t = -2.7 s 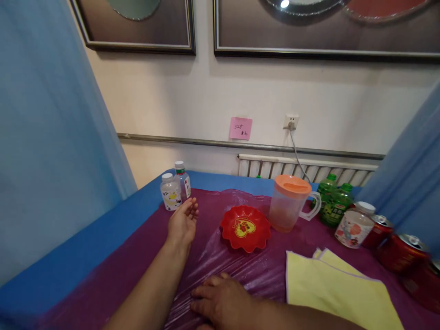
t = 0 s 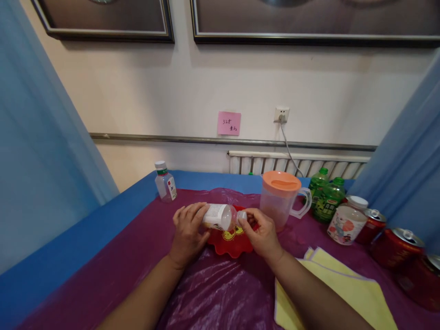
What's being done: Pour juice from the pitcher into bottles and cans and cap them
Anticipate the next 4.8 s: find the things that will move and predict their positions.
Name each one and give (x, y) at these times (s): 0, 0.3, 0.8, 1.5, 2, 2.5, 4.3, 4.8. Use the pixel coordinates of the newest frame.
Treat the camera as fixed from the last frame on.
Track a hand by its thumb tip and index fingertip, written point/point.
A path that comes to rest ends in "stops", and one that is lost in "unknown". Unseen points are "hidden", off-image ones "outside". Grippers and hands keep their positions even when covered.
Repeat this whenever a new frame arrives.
clear bottle with white and yellow label: (218, 217) (217, 217) (216, 217) (213, 212) (197, 206) (167, 196) (223, 212) (227, 217)
white bottle cap: (242, 216) (239, 219) (240, 217) (247, 216) (214, 303) (212, 311) (228, 286) (228, 286)
clear pitcher with orange lid: (278, 199) (278, 199) (278, 199) (278, 199) (278, 199) (278, 199) (275, 197) (276, 188)
left hand: (209, 225)/(210, 207) (207, 225)/(208, 206) (206, 225)/(208, 206) (206, 221)/(202, 203) (206, 217)/(197, 207) (172, 194)/(172, 195) (226, 227)/(217, 209) (230, 233)/(222, 213)
right hand: (239, 220)/(240, 216) (238, 225)/(237, 213) (240, 223)/(238, 211) (245, 221)/(247, 207) (213, 318)/(214, 301) outside/(217, 317) (295, 169)/(304, 185) (269, 155)/(290, 162)

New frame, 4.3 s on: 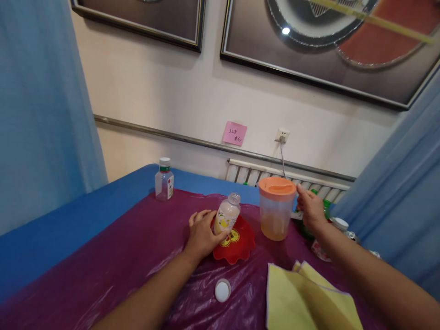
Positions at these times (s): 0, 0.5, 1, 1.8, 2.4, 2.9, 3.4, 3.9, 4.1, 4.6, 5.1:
clear bottle with white and yellow label: (227, 216) (231, 221) (231, 222) stops
clear pitcher with orange lid: (276, 208) (281, 199) (276, 192) (276, 191) (277, 190) stops
left hand: (227, 232)/(219, 213) (230, 238)/(223, 217) (230, 240)/(224, 219) (233, 242)/(225, 221) stops
right hand: (298, 186)/(303, 201) (281, 170)/(296, 179) (271, 166)/(289, 172) stops

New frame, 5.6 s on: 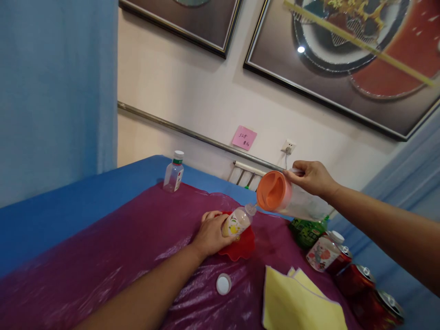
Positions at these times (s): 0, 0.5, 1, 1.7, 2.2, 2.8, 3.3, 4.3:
white bottle cap: (223, 284) (223, 284) (223, 284) (223, 284) (222, 285) (262, 213) (258, 216) (259, 215)
clear pitcher with orange lid: (291, 196) (285, 205) (280, 211) (301, 208) stops
left hand: (237, 239)/(233, 219) (234, 238)/(231, 219) (232, 230)/(227, 213) (234, 229)/(227, 214) (232, 230)/(227, 213) (237, 242)/(238, 220) stops
right hand: (284, 172)/(301, 178) (286, 181)/(301, 189) (302, 198)/(300, 211) unknown

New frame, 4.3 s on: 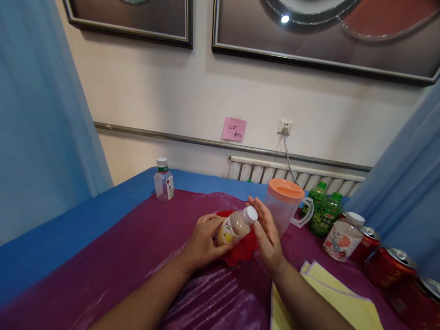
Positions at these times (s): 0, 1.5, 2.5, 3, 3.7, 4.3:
right hand: (255, 223)/(256, 202) (257, 221)/(258, 204) (247, 224)/(255, 211) (247, 225)/(256, 206) (252, 225)/(255, 206) (255, 223)/(258, 207)

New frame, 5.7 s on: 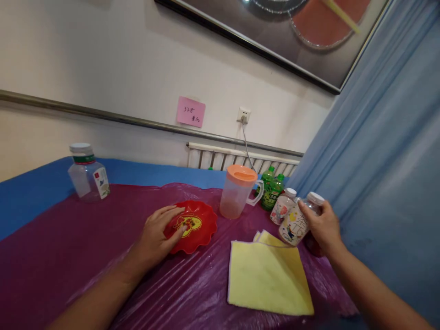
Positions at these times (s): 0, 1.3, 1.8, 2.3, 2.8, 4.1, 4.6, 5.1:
white bottle cap: (316, 199) hidden hidden (305, 209) stops
clear bottle with green neck band: (89, 177) (89, 177) (79, 195) (147, 185) (187, 215) stops
white cap with translucent rim: (80, 148) (80, 148) (83, 165) (193, 192) (217, 214) (213, 208) stops
left hand: (184, 226)/(184, 210) (174, 235)/(179, 220) unknown
right hand: (298, 202)/(307, 202) (116, 208)/(108, 193) (79, 174)/(75, 162) (184, 190)/(192, 187) (216, 206)/(216, 216) (216, 212)/(212, 200) stops

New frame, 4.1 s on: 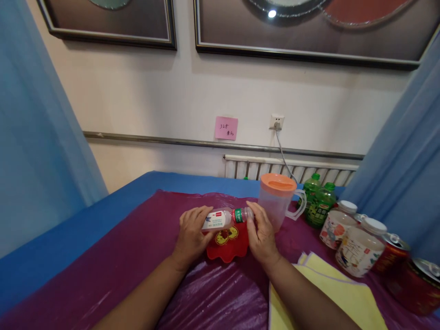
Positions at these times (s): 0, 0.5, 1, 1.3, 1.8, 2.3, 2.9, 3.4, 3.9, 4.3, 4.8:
clear pitcher with orange lid: (275, 200) (275, 200) (275, 200) (275, 200) (275, 200) (275, 200) (275, 200) (274, 203) (275, 193) (277, 183) (265, 184)
clear bottle with green neck band: (222, 219) (221, 217) (222, 219) (223, 219) (221, 218) (209, 208) (220, 218) (221, 220) (222, 223) stops
white cap with translucent rim: (249, 214) (248, 212) (250, 214) (250, 214) (249, 214) (261, 206) (248, 284) stops
left hand: (214, 226)/(213, 210) (213, 224)/(212, 208) (215, 226)/(213, 208) (216, 227)/(214, 209) (213, 226)/(212, 208) (213, 220)/(202, 204) (224, 232)/(218, 214) (224, 235)/(218, 215) (225, 238)/(220, 218) stops
right hand: (252, 218)/(247, 205) (250, 216)/(249, 205) (252, 216)/(250, 205) (253, 217)/(250, 203) (250, 216)/(249, 204) (258, 204)/(260, 198) (248, 289)/(247, 281) (299, 197)/(297, 205) unknown

